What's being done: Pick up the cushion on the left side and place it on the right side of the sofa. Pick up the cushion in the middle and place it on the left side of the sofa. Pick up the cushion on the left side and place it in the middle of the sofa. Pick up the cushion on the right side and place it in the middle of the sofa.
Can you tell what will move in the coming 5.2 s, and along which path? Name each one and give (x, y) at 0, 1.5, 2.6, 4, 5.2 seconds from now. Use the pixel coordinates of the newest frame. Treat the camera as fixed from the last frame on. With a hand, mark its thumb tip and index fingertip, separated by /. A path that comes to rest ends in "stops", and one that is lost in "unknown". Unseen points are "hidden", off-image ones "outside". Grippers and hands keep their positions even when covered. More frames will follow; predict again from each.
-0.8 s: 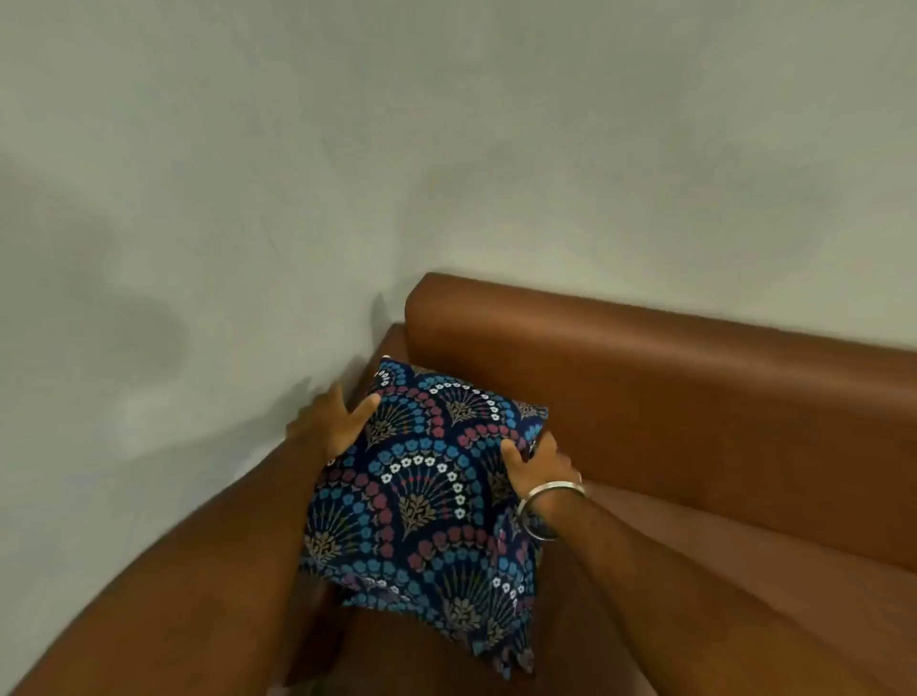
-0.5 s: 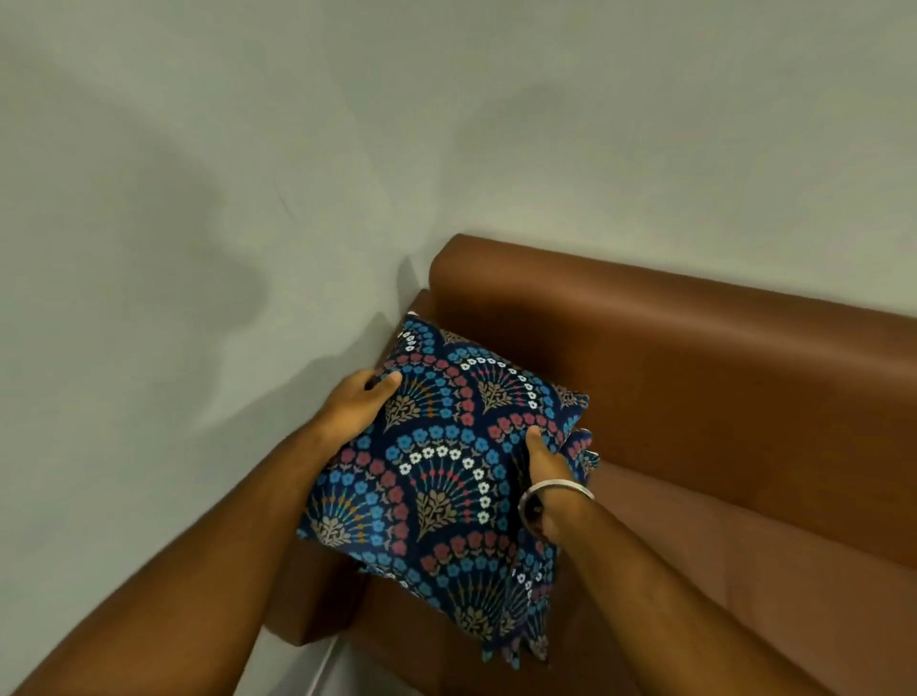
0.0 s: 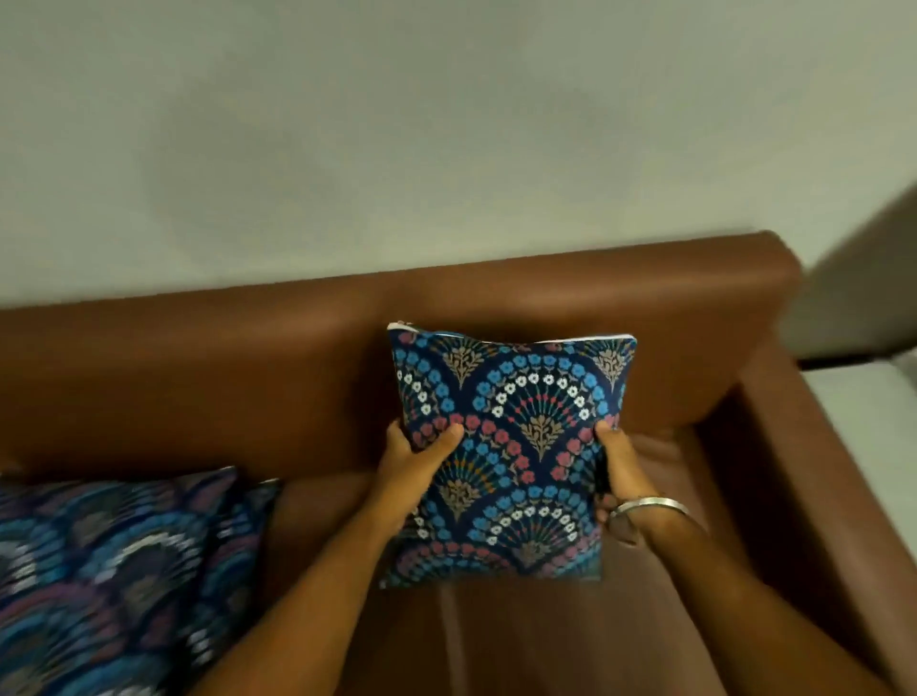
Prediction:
blue fan-patterned cushion: (509, 456) (570, 485) (570, 485) (570, 485) (678, 428)
blue fan-patterned cushion: (93, 581) (49, 626) (396, 459) stops
blue fan-patterned cushion: (232, 567) hidden (171, 624) (196, 524) (196, 524)
left hand: (467, 428)/(423, 418) outside (57, 556)/(45, 578) outside (641, 391)/(635, 402)
right hand: (596, 415)/(579, 422) (204, 541)/(220, 554) (216, 536)/(236, 567) (233, 580)/(273, 518) (800, 419)/(776, 423)

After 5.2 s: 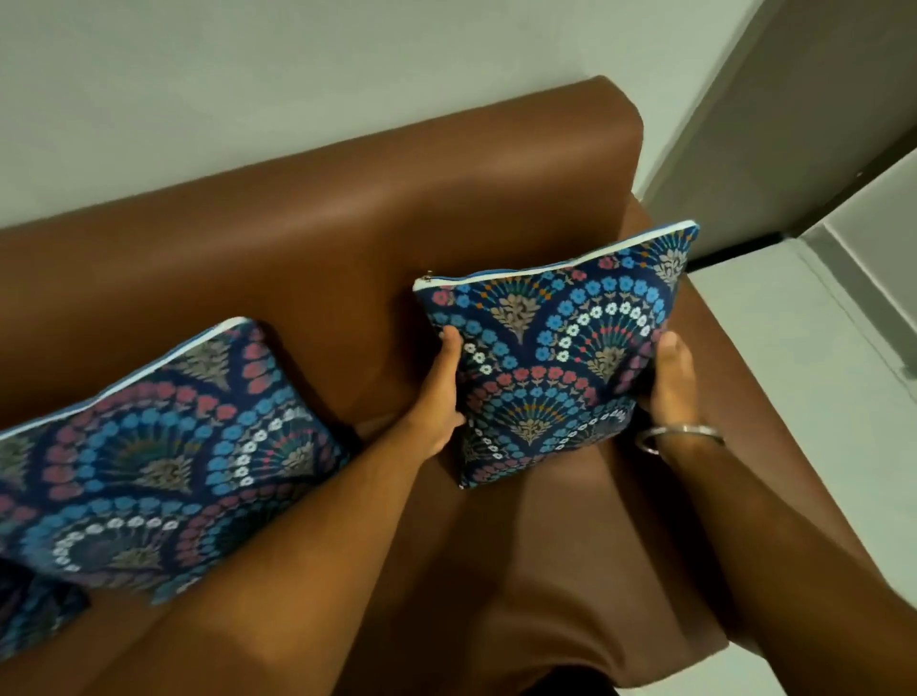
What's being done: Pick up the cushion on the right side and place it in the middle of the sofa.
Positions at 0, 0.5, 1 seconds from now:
blue fan-patterned cushion: (160, 466) (160, 466) (201, 462)
left hand: (460, 324)/(479, 337) outside/(28, 562) outside/(61, 467)
right hand: (659, 324)/(649, 331) (260, 446)/(319, 414) (309, 421)/(339, 417)

